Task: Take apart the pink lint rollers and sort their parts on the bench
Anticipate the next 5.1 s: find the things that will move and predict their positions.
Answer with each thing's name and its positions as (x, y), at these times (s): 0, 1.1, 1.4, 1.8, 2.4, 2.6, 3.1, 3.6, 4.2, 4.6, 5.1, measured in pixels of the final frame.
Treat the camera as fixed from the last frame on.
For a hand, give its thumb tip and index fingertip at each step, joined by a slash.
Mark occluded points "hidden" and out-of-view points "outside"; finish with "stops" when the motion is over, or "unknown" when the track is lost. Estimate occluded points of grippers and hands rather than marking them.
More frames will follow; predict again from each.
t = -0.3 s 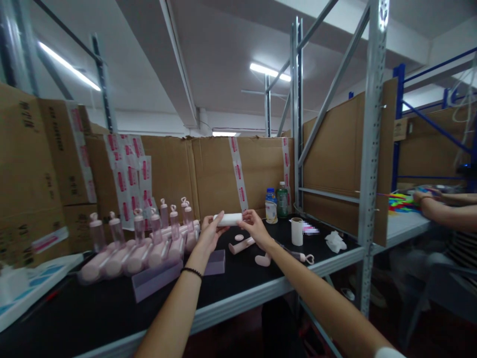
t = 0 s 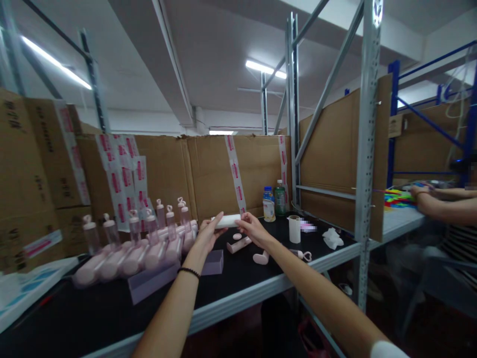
white lint roll: (229, 221) (227, 222) (228, 222) (228, 224) (235, 217) (261, 207) (269, 219) (271, 224) stops
pink roller frame: (261, 258) (261, 258) (261, 258) (261, 258) (261, 258) (261, 258) (261, 258) (261, 258) (232, 309) outside outside
round pink end plug: hidden hidden hidden hidden (221, 216) (219, 225) (213, 251) stops
round pink end plug: hidden hidden hidden (241, 222) (261, 244) stops
clear-handled screwdriver: hidden hidden hidden hidden hidden hidden hidden hidden (280, 243) (279, 235) (338, 255)
left hand: (220, 214)/(221, 215) (220, 215)/(222, 216) (222, 217)/(224, 217) (222, 217)/(223, 218) (223, 216)/(222, 219) (231, 220)/(229, 223) (286, 251)/(284, 260) (286, 288)/(287, 307) (242, 315)/(251, 315) outside outside
right hand: (236, 221)/(243, 220) (237, 221)/(242, 218) (236, 221)/(241, 217) (235, 223)/(242, 221) (237, 227)/(239, 219) (254, 215)/(255, 213) (266, 219)/(269, 218) (287, 259)/(288, 257) (278, 246)/(277, 239) (282, 237)/(281, 236) (328, 250)/(306, 269)

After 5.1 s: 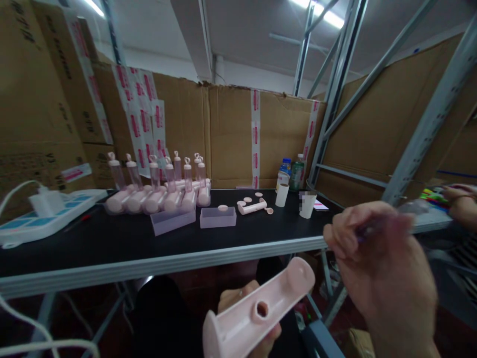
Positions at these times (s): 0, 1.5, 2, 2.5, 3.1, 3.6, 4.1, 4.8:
pink roller frame: (260, 310) (244, 198) stops
clear pink roller handle: hidden (249, 234) (239, 211) (244, 183) (235, 188) stops
pink heart-loop handle cap: hidden (258, 234) (278, 216) (256, 218) stops
clear-handled screwdriver: (380, 225) hidden hidden hidden (294, 215) stops
pink roller frame: (203, 197) (203, 197) (203, 197) (203, 197) (203, 197) (200, 200) (206, 145) (250, 191)
translucent purple roller cover: hidden hidden hidden hidden (205, 200) hidden hidden (276, 188)
clear pink roller handle: (201, 174) (201, 174) (201, 174) (201, 174) (201, 174) (197, 177) (220, 148) (239, 162)
pink heart-loop handle cap: (200, 162) (200, 162) (200, 162) (200, 162) (200, 162) (197, 165) (220, 130) (223, 139)
left hand: (273, 323)/(264, 314) (252, 246)/(251, 229) (249, 208)/(246, 218) (253, 186)/(249, 181) (199, 160)/(186, 154) (209, 175)/(202, 175) (227, 148)/(225, 149) (256, 167)/(250, 165)
right hand: (382, 215)/(344, 230) (262, 218)/(261, 240) (287, 199)/(279, 220) (284, 202)/(280, 205) (292, 215)/(284, 212) (286, 214)/(283, 211) (297, 200)/(290, 197) (290, 182)/(279, 183)

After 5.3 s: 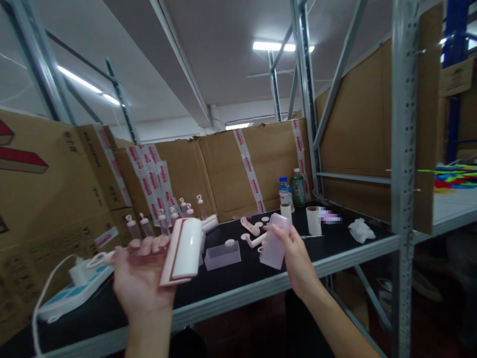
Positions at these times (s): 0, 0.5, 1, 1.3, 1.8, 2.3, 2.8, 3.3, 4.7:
pink roller frame: (171, 253) (124, 313) (167, 308) (196, 332) (211, 267) hidden hidden hidden (263, 219)
translucent purple roller cover: (274, 242) (235, 264) (215, 268) (198, 272) stops
white lint roll: (189, 248) (147, 299) (186, 301) (208, 349) (216, 294) outside outside outside (255, 217)
clear pink roller handle: (142, 259) (74, 330) (136, 305) (186, 292) (231, 240) hidden hidden hidden hidden
pink heart-loop handle cap: (101, 260) (4, 355) (89, 309) (164, 262) (241, 210) hidden hidden hidden hidden
left hand: (126, 245)/(140, 251) (56, 320)/(72, 323) (117, 294)/(129, 298) (174, 272)/(184, 282) (203, 276)/(202, 267) (247, 337)/(263, 333) (268, 351)/(259, 301) outside/(260, 315) (260, 203)/(262, 205)
right hand: (272, 226)/(271, 224) (237, 266)/(249, 248) (215, 270)/(227, 243) (208, 299)/(209, 295) (236, 274)/(239, 290) (250, 319)/(249, 331) (247, 304)/(263, 335) (238, 314)/(266, 346) (253, 200)/(256, 204)

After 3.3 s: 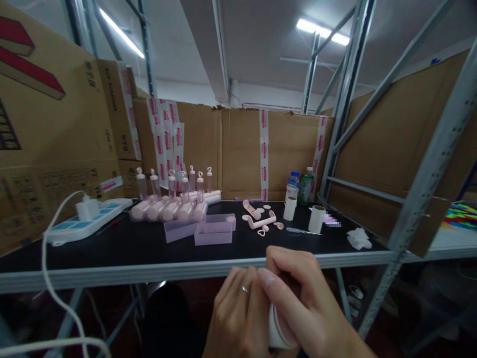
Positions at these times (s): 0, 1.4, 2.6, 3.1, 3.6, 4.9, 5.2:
pink roller frame: hidden (268, 204) (280, 228) (274, 222) (280, 216) hidden (276, 213)
white lint roll: (279, 326) (260, 201) (262, 188) (267, 186) (270, 185) (258, 194) (257, 192)
left hand: (289, 317)/(276, 278) (269, 189)/(270, 191) (261, 172)/(263, 174) (259, 172)/(263, 175) (263, 176)/(266, 179) (251, 179)/(252, 180) (250, 181)/(251, 185)
right hand: (262, 271)/(285, 302) (263, 184)/(265, 189) (271, 200)/(274, 200) (275, 191)/(280, 189) (280, 187)/(284, 186) unknown

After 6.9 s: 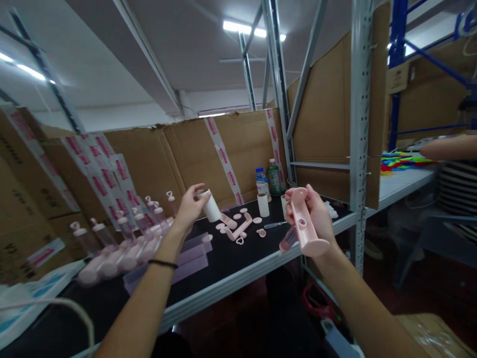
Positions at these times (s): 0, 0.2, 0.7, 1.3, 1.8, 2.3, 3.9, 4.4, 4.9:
clear-handled screwdriver: (274, 225) (274, 225) (274, 225) (274, 225) (274, 225) (274, 225) hidden hidden (291, 278)
pink roller frame: (303, 223) (329, 222) (339, 223) (283, 270) (223, 312) (212, 355) outside (226, 328) outside
white lint roll: (210, 206) (251, 198) (279, 207) (278, 211) stops
clear pink roller handle: (289, 239) (308, 237) (324, 231) (270, 280) hidden hidden hidden hidden hidden
left hand: (213, 193)/(208, 187) (251, 190)/(247, 182) (281, 200)/(279, 192) (277, 279)/(272, 256) (213, 342)/(211, 303) outside/(221, 333) outside outside/(205, 312) outside
right hand: (306, 185)/(290, 195) (335, 183)/(315, 192) (352, 176)/(331, 186) (295, 206)/(259, 224) (230, 347)/(208, 289) outside/(182, 337) unknown

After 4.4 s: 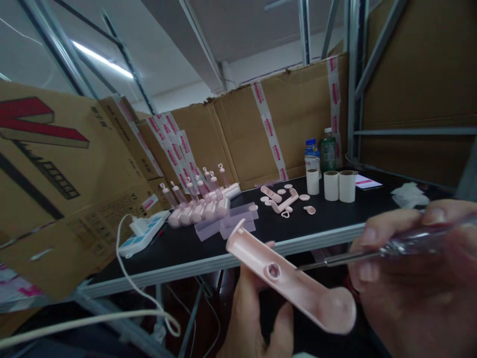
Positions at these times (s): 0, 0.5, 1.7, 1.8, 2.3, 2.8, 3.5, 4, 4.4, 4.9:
clear-handled screwdriver: hidden (368, 246) (329, 235) (325, 234) (351, 224) (315, 252) (320, 212) (322, 198) (322, 198) hidden
pink roller frame: (277, 273) (291, 314) (297, 320) (294, 317) (283, 310) (261, 276) (274, 213) stops
clear pink roller handle: hidden hidden hidden hidden hidden hidden (243, 239) (259, 243) (259, 263) (261, 180)
pink heart-loop handle cap: hidden hidden hidden hidden hidden hidden (269, 221) (276, 230) (277, 250) hidden
left hand: (281, 297)/(260, 256) (319, 339)/(300, 320) (320, 334)/(293, 320) (318, 333)/(288, 323) (301, 329)/(284, 311) (272, 284)/(269, 273) (238, 246)/(227, 251) (255, 247)/(252, 246) (267, 257)/(268, 264) (259, 183)/(256, 183)

